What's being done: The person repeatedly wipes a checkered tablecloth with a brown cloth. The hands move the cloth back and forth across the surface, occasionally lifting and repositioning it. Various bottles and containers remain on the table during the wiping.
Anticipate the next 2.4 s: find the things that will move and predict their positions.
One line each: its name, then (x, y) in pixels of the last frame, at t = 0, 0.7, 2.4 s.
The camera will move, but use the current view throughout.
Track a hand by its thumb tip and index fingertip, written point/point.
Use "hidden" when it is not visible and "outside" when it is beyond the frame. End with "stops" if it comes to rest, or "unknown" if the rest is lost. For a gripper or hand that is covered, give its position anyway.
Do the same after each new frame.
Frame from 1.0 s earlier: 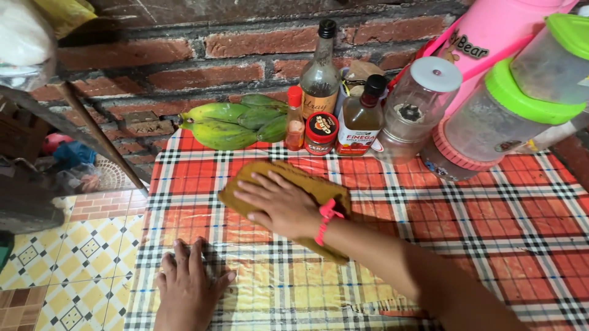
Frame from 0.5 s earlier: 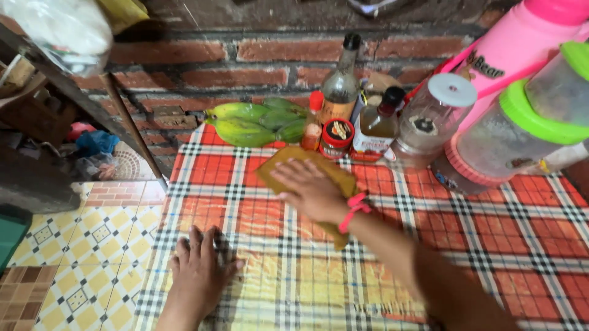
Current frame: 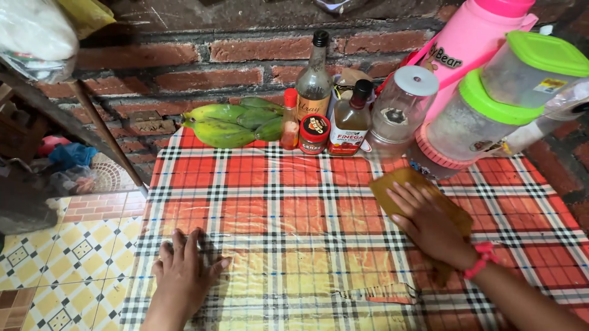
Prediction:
brown cloth: (421, 213) (307, 257) (356, 260)
left hand: (225, 258)/(195, 230) (223, 253)/(193, 228) outside
right hand: (392, 215)/(386, 190) (269, 282)/(246, 270) (318, 272)/(298, 253)

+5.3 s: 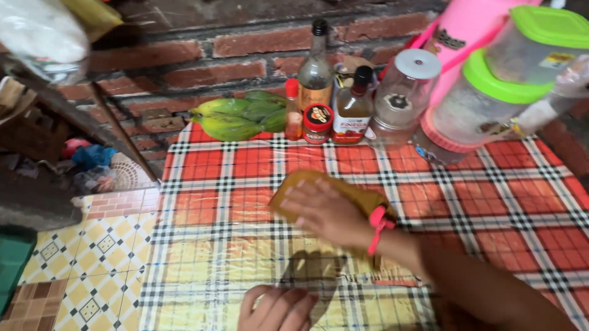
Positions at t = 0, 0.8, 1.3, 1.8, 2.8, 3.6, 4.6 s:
brown cloth: (331, 208) (364, 185) (228, 240) (439, 182) (418, 209) (360, 200) (549, 195)
left hand: (305, 312)/(313, 296) (305, 286)/(318, 288) (272, 293)/(286, 292) (293, 294)/(295, 283) (335, 251)/(325, 215) (330, 256)/(317, 218) (328, 256)/(318, 216)
right hand: (297, 221)/(282, 205) (333, 174)/(322, 155) (197, 267)/(177, 266) (412, 181)/(402, 161) (392, 218)/(377, 194) (328, 207)/(314, 189) (530, 170)/(527, 161)

